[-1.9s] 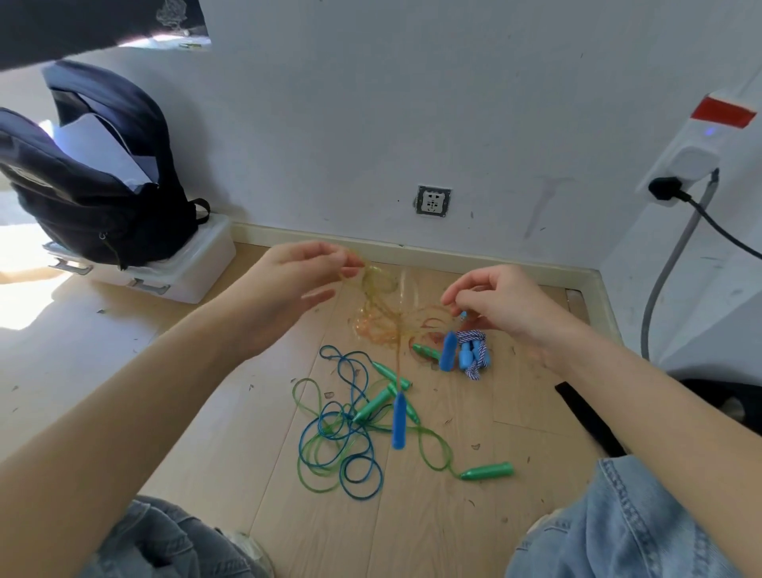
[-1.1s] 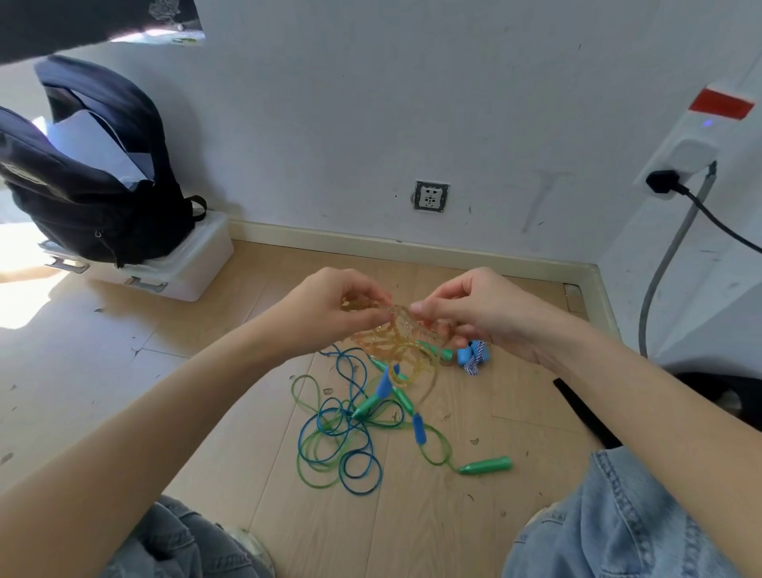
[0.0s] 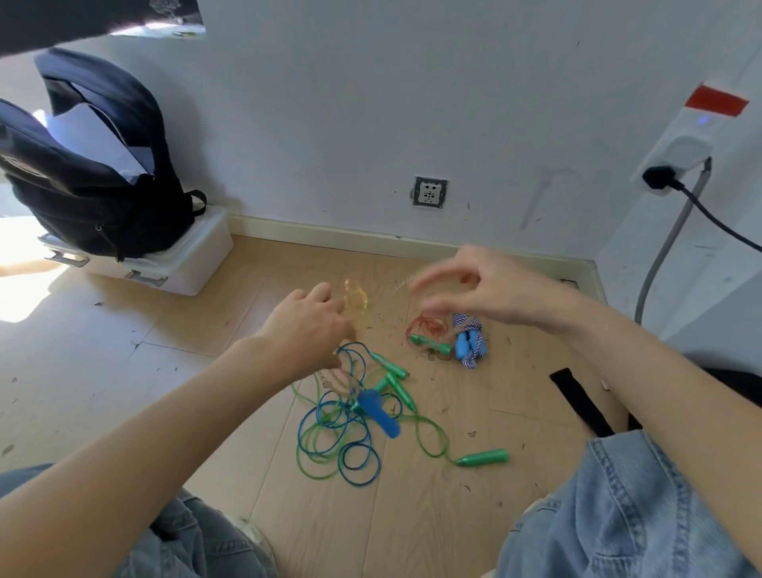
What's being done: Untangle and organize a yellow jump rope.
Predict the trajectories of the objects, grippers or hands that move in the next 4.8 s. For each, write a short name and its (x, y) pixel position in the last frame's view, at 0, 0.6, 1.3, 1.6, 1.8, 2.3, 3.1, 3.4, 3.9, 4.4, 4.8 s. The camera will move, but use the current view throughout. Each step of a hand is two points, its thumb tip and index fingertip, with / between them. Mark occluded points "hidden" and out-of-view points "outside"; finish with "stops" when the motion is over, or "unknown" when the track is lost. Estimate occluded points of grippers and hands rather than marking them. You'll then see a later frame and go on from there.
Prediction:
yellow jump rope with blue handles: (355, 334) (353, 332) (400, 294) (396, 299) (387, 300) (363, 314) (353, 307) (364, 312) (368, 302) (376, 299) (385, 316)
left hand: (357, 358)/(369, 326) (345, 366)/(352, 366) (398, 306)/(400, 271) (385, 283)/(386, 291) (370, 273)/(379, 287) (369, 275)/(372, 290) (375, 266)/(370, 272) (394, 283)/(392, 270) (372, 292)/(372, 282) (376, 281)/(380, 269) (391, 292)/(395, 291)
right hand: (415, 309)/(407, 291) (489, 183)/(466, 212) (411, 288)/(405, 290) (422, 272)/(404, 279) (434, 276)/(427, 267) (440, 247)/(435, 236) (410, 293)/(402, 287) (392, 293)/(401, 294) (410, 291)/(412, 291) (407, 286)/(406, 281) (399, 311)/(412, 312)

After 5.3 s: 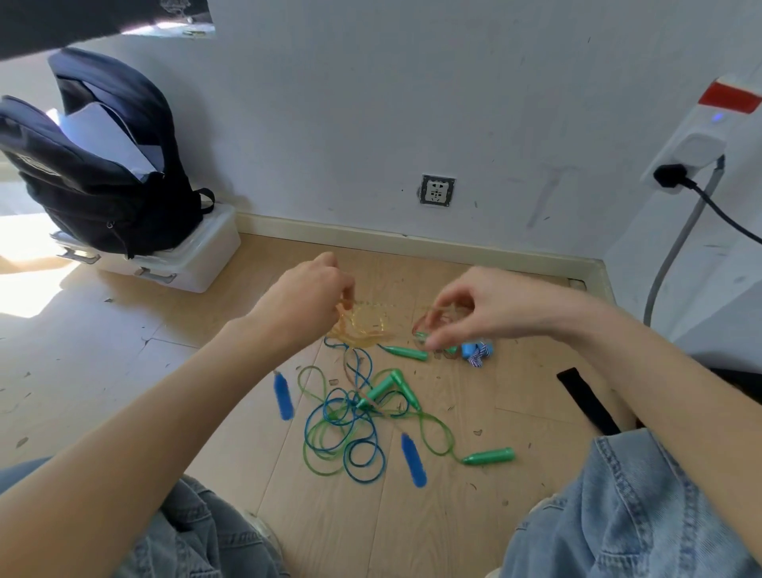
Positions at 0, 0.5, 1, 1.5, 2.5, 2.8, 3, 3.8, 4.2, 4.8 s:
yellow jump rope with blue handles: (360, 324) (371, 352) (343, 342) (345, 343) (384, 314) (397, 331) (396, 309) (388, 306) (380, 298) (400, 318)
left hand: (334, 299)/(355, 299) (375, 338)/(385, 339) (312, 318)/(338, 314) (334, 327)/(354, 318) (369, 287)/(365, 294) (400, 300)/(393, 296) (385, 298)/(375, 282) (361, 259)/(360, 270) (352, 228)/(349, 243) (411, 303)/(407, 283)
right hand: (417, 350)/(431, 341) (444, 242)/(464, 264) (410, 342)/(421, 349) (432, 262)/(440, 285) (408, 313)/(418, 321) (399, 299)/(400, 299) (431, 265)/(423, 279) (418, 283)/(430, 275) (401, 299)/(408, 313) (429, 264)/(440, 265)

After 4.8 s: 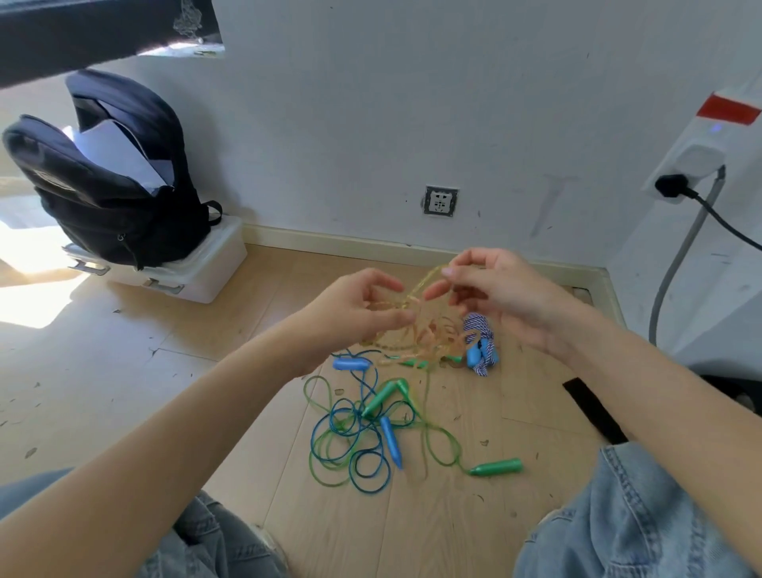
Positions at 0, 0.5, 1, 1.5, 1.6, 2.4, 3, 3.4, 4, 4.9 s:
yellow jump rope with blue handles: (407, 328) (389, 343) (377, 354) (369, 354) (369, 350) (378, 323) (389, 328) (384, 328) (385, 339) (355, 332)
left hand: (418, 313)/(414, 293) (376, 273)/(366, 280) (386, 349)/(383, 328) (363, 365)/(369, 355) (366, 365)/(370, 350) (406, 297)/(410, 309) (419, 317)/(426, 309) (410, 310)/(405, 318) (397, 348)/(393, 340) (383, 299)/(381, 328)
right hand: (436, 275)/(446, 276) (422, 368)/(438, 371) (466, 261)/(477, 253) (429, 368)/(445, 373) (422, 321)/(430, 338) (394, 331)/(393, 329) (425, 302)/(422, 299) (427, 303)/(431, 280) (432, 291)/(420, 298) (464, 287)/(463, 293)

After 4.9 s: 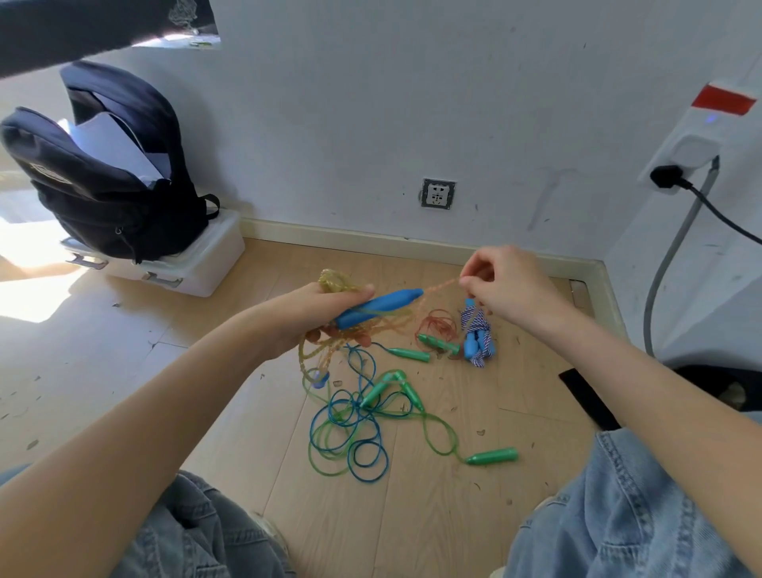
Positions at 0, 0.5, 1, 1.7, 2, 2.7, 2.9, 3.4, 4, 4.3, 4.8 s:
yellow jump rope with blue handles: (351, 322) (340, 322) (331, 320) (397, 301) (437, 288) (393, 313) (407, 298) (397, 299) (439, 280) (439, 274) (438, 288)
left hand: (379, 289)/(377, 318) (364, 305)/(355, 316) (337, 310)/(337, 315) (368, 289)/(374, 295) (379, 320)/(343, 280) (393, 311)/(392, 317) (385, 291)/(387, 299) (369, 254)/(373, 264) (397, 332)/(395, 327) (359, 267)/(368, 286) (387, 331)/(359, 348)
right hand: (458, 277)/(457, 283) (434, 319)/(441, 329) (444, 286)/(440, 295) (459, 258)/(453, 283) (460, 246)/(450, 261) (426, 289)/(425, 293) (451, 258)/(454, 264) (421, 318)/(407, 309) (463, 233)/(454, 247) (494, 226)/(478, 245) (486, 235)/(481, 257)

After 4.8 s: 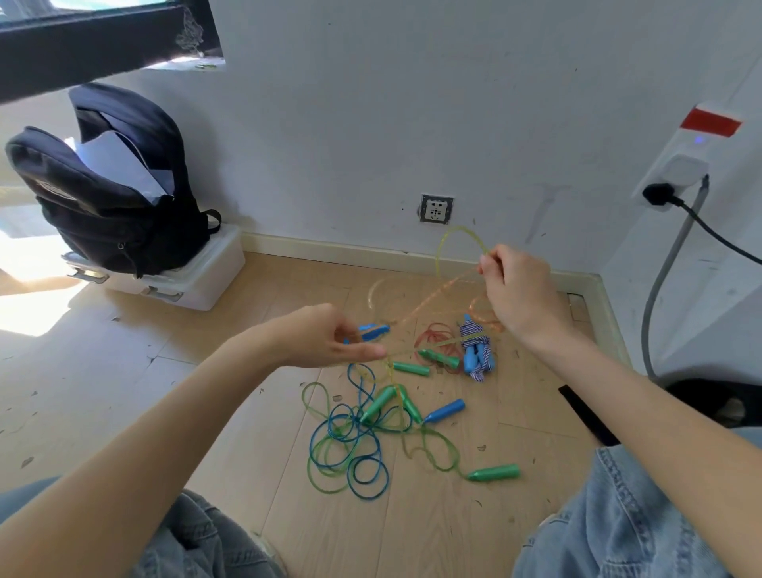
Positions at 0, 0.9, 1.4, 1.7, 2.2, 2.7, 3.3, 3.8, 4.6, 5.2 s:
yellow jump rope with blue handles: (438, 304) (408, 322) (436, 326) (423, 341) (424, 319) (411, 322) (399, 331) (418, 314) (429, 331) (386, 344)
left hand: (388, 347)/(360, 363) (372, 284)/(357, 297) (394, 354)/(382, 365) (342, 329)/(365, 328) (387, 324)/(383, 322) (369, 349)/(367, 351) (385, 313)/(388, 324) (351, 322)/(351, 358) (444, 369)/(453, 334) (380, 273)/(392, 295)
right hand: (484, 252)/(480, 273) (428, 308)/(425, 305) (468, 275)/(467, 283) (449, 315)/(444, 315) (447, 287)/(429, 276) (454, 281)/(438, 271) (433, 303)/(423, 292) (502, 248)/(491, 241) (416, 264)/(392, 227) (389, 333)/(390, 333)

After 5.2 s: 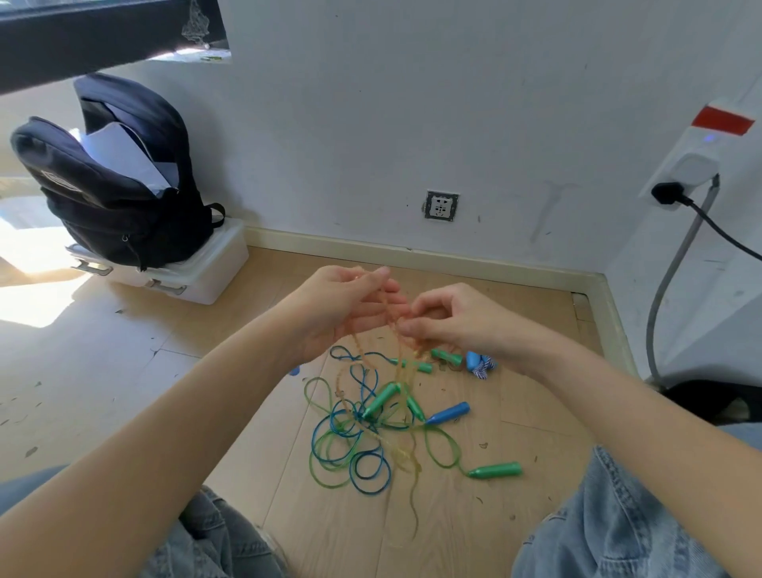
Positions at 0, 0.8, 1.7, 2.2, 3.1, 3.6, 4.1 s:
yellow jump rope with blue handles: (393, 340) (408, 282) (406, 322) (449, 329) (395, 306) (409, 312) (439, 328)
left hand: (388, 269)/(399, 290) (372, 312)/(361, 347) (386, 290)/(384, 318) (439, 347)/(463, 328) (334, 278)/(349, 292) (391, 344)/(376, 357) (444, 351)/(449, 325)
right hand: (396, 329)/(397, 329) (489, 231)/(485, 234) (447, 303)/(439, 320) (429, 264)/(417, 269) (446, 265)/(445, 277) (481, 231)/(473, 222) (434, 250)/(426, 197)

